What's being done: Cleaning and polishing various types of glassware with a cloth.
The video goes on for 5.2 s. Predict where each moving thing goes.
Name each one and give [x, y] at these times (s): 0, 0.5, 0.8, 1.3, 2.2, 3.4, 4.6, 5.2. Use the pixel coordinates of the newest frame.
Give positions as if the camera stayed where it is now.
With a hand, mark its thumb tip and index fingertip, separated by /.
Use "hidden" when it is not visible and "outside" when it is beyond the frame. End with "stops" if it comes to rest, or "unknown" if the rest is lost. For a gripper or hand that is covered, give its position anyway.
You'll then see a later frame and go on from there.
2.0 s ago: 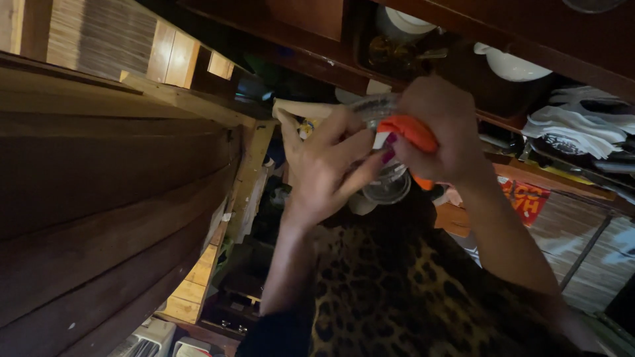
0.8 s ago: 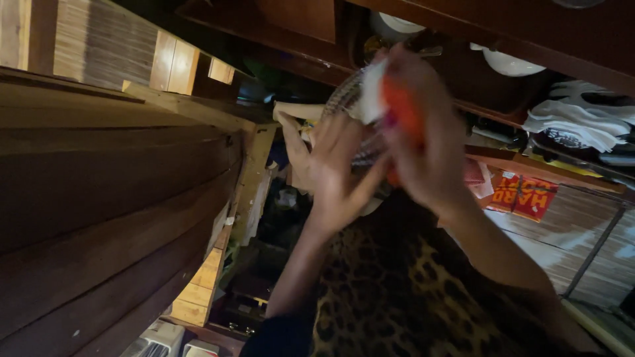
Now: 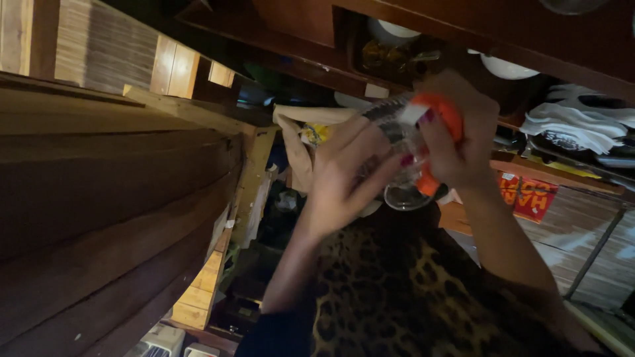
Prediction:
orange and white cloth: [437, 124] [381, 104] [424, 96] [422, 87] [448, 154] [471, 140] [505, 145] [521, 117]
ribbed footed glass dessert bowl: [392, 139] [357, 96] [382, 116] [370, 116] [363, 104] [437, 140] [461, 26] outside
left hand: [399, 160]/[390, 149] [361, 133]/[361, 116] [372, 130]/[373, 133] [374, 129]/[302, 110] [388, 128]/[378, 101] [444, 178]/[408, 97] [455, 109]/[367, 2] [468, 90]/[437, 4]
right hand: [421, 124]/[410, 109] [383, 145]/[411, 76] [419, 134]/[405, 93] [377, 165]/[391, 99] [433, 172]/[445, 132] [473, 134]/[475, 120] [491, 148]/[573, 68] [459, 128]/[514, 51]

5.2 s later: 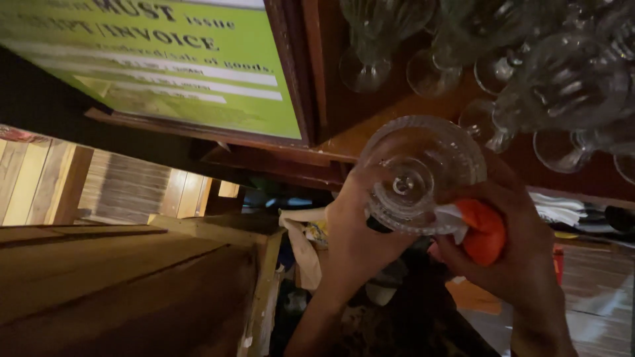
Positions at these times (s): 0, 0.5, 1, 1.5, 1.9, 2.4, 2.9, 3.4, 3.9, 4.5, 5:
orange and white cloth: [474, 228] [464, 165] [454, 170] [450, 169] [452, 168] [456, 167] [459, 171] [472, 210] [557, 234] outside outside
ribbed footed glass dessert bowl: [419, 177] [411, 106] [408, 108] [405, 105] [409, 103] [416, 100] [410, 86] stops
left hand: [429, 217]/[393, 166] [400, 174]/[405, 112] [391, 169]/[397, 113] [392, 171]/[393, 111] [398, 172]/[394, 110] [407, 166]/[363, 112] [409, 180]/[355, 132] [420, 212]/[398, 171] [515, 232]/[529, 216] outside outside
right hand: [434, 237]/[453, 186] [424, 174]/[469, 120] [416, 175]/[459, 128] [413, 177]/[454, 129] [414, 172]/[461, 119] [420, 171]/[469, 124] [427, 172]/[467, 123] [452, 197]/[488, 172] [535, 222]/[569, 202] outside outside

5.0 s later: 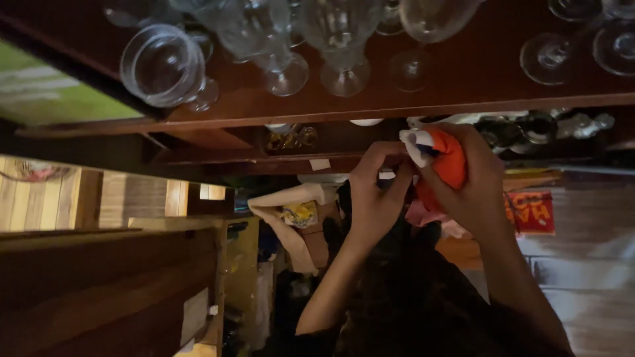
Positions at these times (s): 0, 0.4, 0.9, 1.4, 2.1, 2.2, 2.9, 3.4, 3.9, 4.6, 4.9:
orange and white cloth: [438, 161] [398, 156] [374, 152] [377, 135] [370, 122] [371, 122] [395, 144] [423, 114] [312, 124] [304, 159] [330, 169]
fluted sundae glass: [342, 35] [342, 35] [342, 35] [342, 35] [354, 36] [353, 35] [355, 85] [316, 129] [266, 132] [273, 127] [298, 135]
left hand: [409, 162]/[408, 149] [370, 162]/[366, 145] [350, 156]/[347, 144] [345, 138]/[341, 123] [349, 128]/[321, 62] [355, 129]/[321, 58] [376, 123]/[351, 78] [351, 163]/[325, 123] [302, 157]/[277, 126] [299, 159]/[282, 129] [319, 175]/[306, 136]
right hand: [418, 155]/[436, 125] [379, 152]/[389, 123] [366, 158]/[366, 126] [368, 136]/[374, 104] [364, 123]/[365, 82] [362, 126]/[362, 91] [387, 135]/[398, 92] [412, 110]/[429, 84] [308, 139]/[324, 95] [309, 167]/[310, 137] [329, 168]/[336, 147]

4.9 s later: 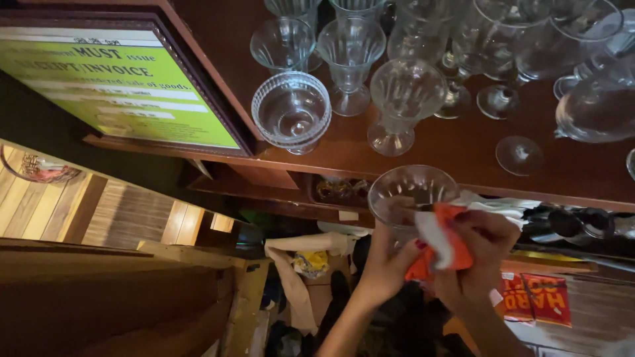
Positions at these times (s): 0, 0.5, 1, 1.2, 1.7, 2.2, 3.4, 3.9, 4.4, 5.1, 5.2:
orange and white cloth: [440, 243] [427, 222] [476, 189] [445, 194] [447, 227] [437, 227] [410, 193] [396, 229] [407, 183] [401, 164] [401, 164]
fluted sundae glass: [412, 203] [389, 202] [414, 236] [409, 236] [414, 234] [407, 237] [354, 206] [333, 189] [366, 146] [363, 129] [363, 130]
left hand: [419, 245]/[407, 201] [402, 226]/[382, 192] [427, 277]/[409, 218] [440, 266]/[401, 208] [419, 259]/[402, 211] [432, 268]/[392, 211] [384, 243]/[349, 191] [376, 218]/[343, 175] [380, 197]/[349, 144] [369, 192]/[346, 149] [370, 189]/[348, 147]
right hand: [435, 241]/[451, 222] [434, 227]/[451, 195] [486, 205]/[499, 180] [461, 221]/[470, 191] [445, 244]/[465, 216] [444, 256]/[464, 225] [410, 205]/[421, 180] [377, 242]/[394, 199] [378, 184]/[411, 153] [371, 169]/[401, 142] [371, 170]/[403, 138]

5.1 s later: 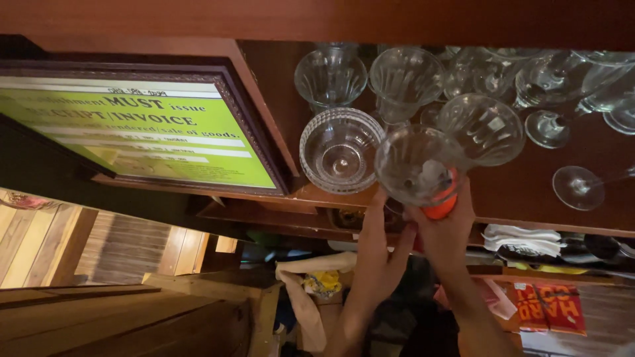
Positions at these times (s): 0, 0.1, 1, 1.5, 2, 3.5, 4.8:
orange and white cloth: [439, 193] [440, 194] [445, 221] [528, 243] [606, 228] [569, 224] [562, 215]
fluted sundae glass: [419, 169] [421, 170] [418, 151] stops
clear stemmed wine glass: [607, 180] [607, 180] [607, 180] [607, 180] [607, 180] [607, 180] outside
left hand: [412, 226]/[385, 181] [413, 224]/[387, 180] [409, 240]/[404, 228] [498, 249]/[500, 244] [578, 243]/[586, 231] [556, 233]/[555, 200] [549, 219]/[553, 184]
right hand: [406, 199]/[437, 171] [408, 201]/[440, 167] [436, 218]/[451, 197] [514, 245]/[535, 219] [592, 234]/[609, 208] [562, 237]/[562, 202] [552, 216]/[560, 179]

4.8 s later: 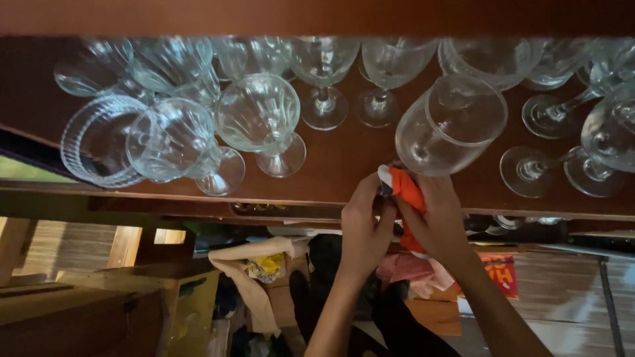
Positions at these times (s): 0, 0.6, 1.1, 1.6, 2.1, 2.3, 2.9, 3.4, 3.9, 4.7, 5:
orange and white cloth: [405, 196] [409, 208] [412, 225] [453, 283] [573, 237] [536, 253] [513, 239] [468, 222] [389, 231] [370, 214] [400, 198]
clear stemmed wine glass: [449, 127] [437, 133] [446, 156] [459, 233] [521, 273] [510, 267] [492, 266] [437, 263] [338, 256] [380, 258] [367, 222]
left hand: [389, 202]/[389, 167] [387, 205]/[381, 177] [409, 213]/[388, 191] [482, 266]/[445, 206] [508, 291]/[477, 231] [496, 287]/[451, 215] [487, 287]/[448, 218] [439, 287]/[424, 231] [361, 277]/[351, 221] [363, 256]/[371, 228] [370, 244]/[359, 207]
right hand: [399, 197]/[401, 161] [402, 189]/[414, 160] [410, 206]/[413, 184] [450, 255]/[440, 234] [562, 237]/[580, 214] [534, 277]/[536, 227] [509, 262]/[527, 222] [492, 220]/[485, 196] [390, 244]/[403, 210] [382, 221]/[379, 207] [428, 203]/[415, 179]

